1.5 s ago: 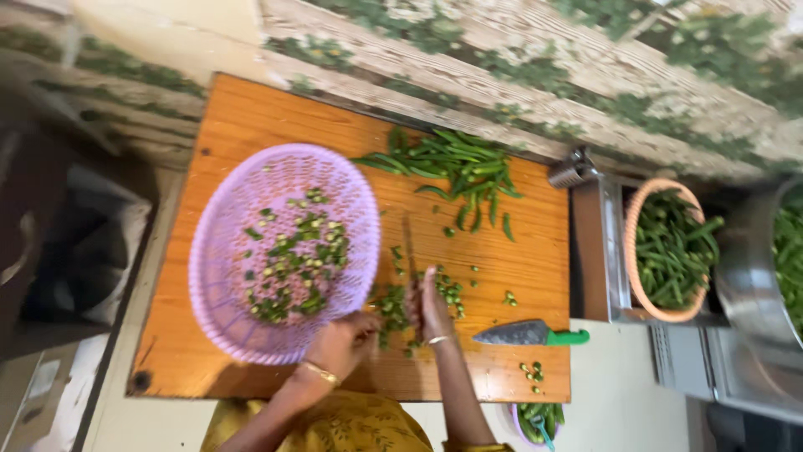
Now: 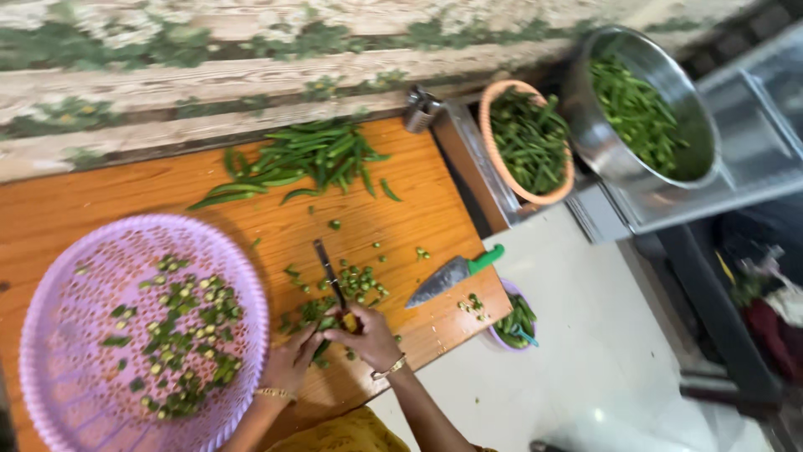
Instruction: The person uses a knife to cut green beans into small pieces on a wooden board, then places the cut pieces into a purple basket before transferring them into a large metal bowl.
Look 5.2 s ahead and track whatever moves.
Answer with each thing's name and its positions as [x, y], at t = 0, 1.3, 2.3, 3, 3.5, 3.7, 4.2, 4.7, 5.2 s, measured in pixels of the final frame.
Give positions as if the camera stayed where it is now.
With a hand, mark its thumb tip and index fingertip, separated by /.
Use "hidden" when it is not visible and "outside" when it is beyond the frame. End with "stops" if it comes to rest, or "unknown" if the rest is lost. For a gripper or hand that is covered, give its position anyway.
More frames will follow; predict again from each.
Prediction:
small knife with a brown handle: [335, 288] [338, 309] [154, 362] [157, 383] [233, 308] [315, 241] [319, 250] [323, 259] [328, 270]
small bunch of green okra pods: [325, 324] [331, 325] [172, 388] [163, 396] hidden hidden hidden hidden hidden
small bunch of green okra pods: hidden hidden hidden hidden hidden hidden hidden [323, 181] [309, 302]
left hand: [319, 337]/[318, 319] [321, 329]/[315, 318] [154, 414]/[155, 395] [149, 417]/[152, 399] [233, 396]/[230, 385] [304, 364]/[306, 354] [303, 309]/[307, 294] [307, 287]/[305, 275] [316, 319]/[304, 299]
right hand: [330, 333]/[334, 319] [355, 313]/[354, 342] [170, 411]/[173, 399] [161, 415]/[174, 415] [257, 311]/[266, 344] [315, 264]/[324, 276] [298, 160]/[292, 132] [333, 192]/[346, 184] [322, 310]/[323, 309]

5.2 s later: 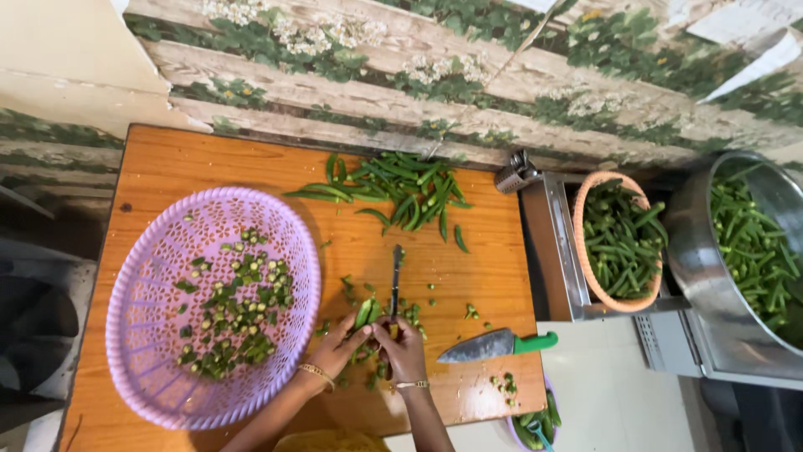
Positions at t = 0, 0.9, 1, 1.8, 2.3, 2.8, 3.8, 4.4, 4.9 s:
small knife with a brown handle: [395, 291] [379, 335] [380, 325] [255, 302] [254, 310] [255, 310] [241, 306] [291, 283] [418, 210]
small bunch of green okra pods: [368, 314] [368, 336] [361, 336] [247, 340] [248, 340] [251, 333] [240, 328] hidden hidden
left hand: [368, 332]/[362, 309] [343, 350]/[360, 325] [341, 354]/[353, 323] [217, 358]/[223, 339] [223, 356]/[232, 340] [224, 352]/[233, 337] [224, 346]/[231, 332] [253, 357]/[254, 344] [344, 353]/[353, 339]
right hand: [377, 326]/[378, 326] [389, 337]/[384, 366] [378, 341]/[376, 349] [262, 352]/[263, 336] [258, 342]/[281, 362] [256, 346]/[272, 362] [251, 336]/[262, 354] [279, 315]/[310, 313] [403, 236]/[411, 241]

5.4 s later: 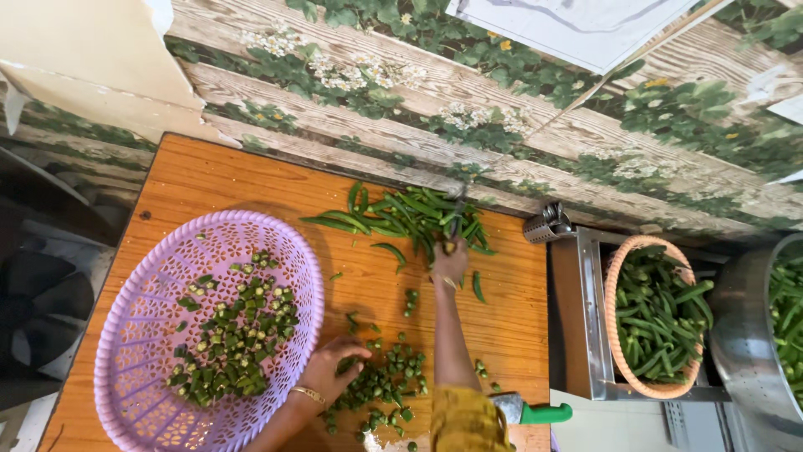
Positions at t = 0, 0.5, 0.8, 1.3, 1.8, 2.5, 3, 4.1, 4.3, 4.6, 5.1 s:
small knife with a brown handle: [457, 220] [449, 337] [455, 400] [367, 386] [413, 374] [388, 368] [388, 380] [252, 346] [239, 345] [249, 336] [238, 345]
small bunch of green okra pods: hidden [391, 361] [364, 355] [339, 352] [360, 375] [360, 384] [362, 383] [241, 368] [237, 377] [233, 369] [242, 360]
left hand: [358, 366]/[365, 353] [374, 377]/[378, 352] [343, 376]/[353, 364] [333, 365]/[353, 361] [337, 386]/[350, 363] [349, 395]/[355, 373] [359, 388]/[365, 370] [215, 381]/[227, 364] [212, 387]/[232, 367] [213, 383]/[223, 364] [218, 382]/[228, 365]
right hand: [435, 243]/[448, 238] [399, 367]/[400, 354] [405, 401]/[406, 397] [338, 408]/[354, 390] [369, 397]/[377, 378] [376, 403]/[366, 392] [403, 385]/[379, 418] [251, 380]/[264, 401] [242, 395]/[246, 393] [247, 384]/[246, 385] [234, 379]/[251, 399]

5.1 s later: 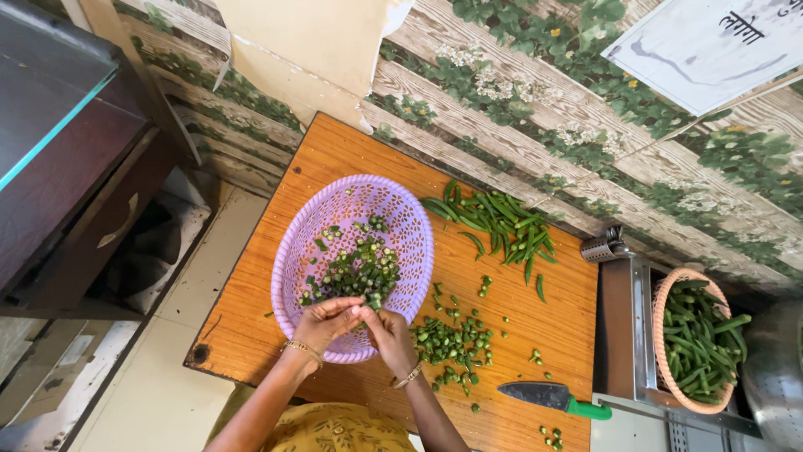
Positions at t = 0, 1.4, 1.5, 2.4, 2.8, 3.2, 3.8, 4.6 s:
small knife with a brown handle: [373, 288] [545, 249] [540, 245] [476, 297] [410, 283] [422, 323] [474, 356] [374, 319]
light green okra pod: hidden hidden hidden [406, 311] [354, 327] [407, 336] [447, 355] [366, 333]
dark green okra pod: hidden hidden hidden [450, 321] [369, 306] [373, 293] stops
left hand: [352, 312]/[358, 303] [436, 361]/[449, 347] [437, 358]/[448, 343] [396, 295]/[426, 307] [346, 309]/[356, 315] [397, 350]/[400, 319] [437, 357]/[443, 344] [345, 344]/[349, 331]
right hand: [368, 312]/[372, 334] [526, 257]/[546, 267] [520, 249]/[530, 262] [440, 324]/[446, 311] [381, 323]/[398, 297] [423, 344]/[411, 352] [478, 363]/[458, 384] [376, 340]/[372, 357]

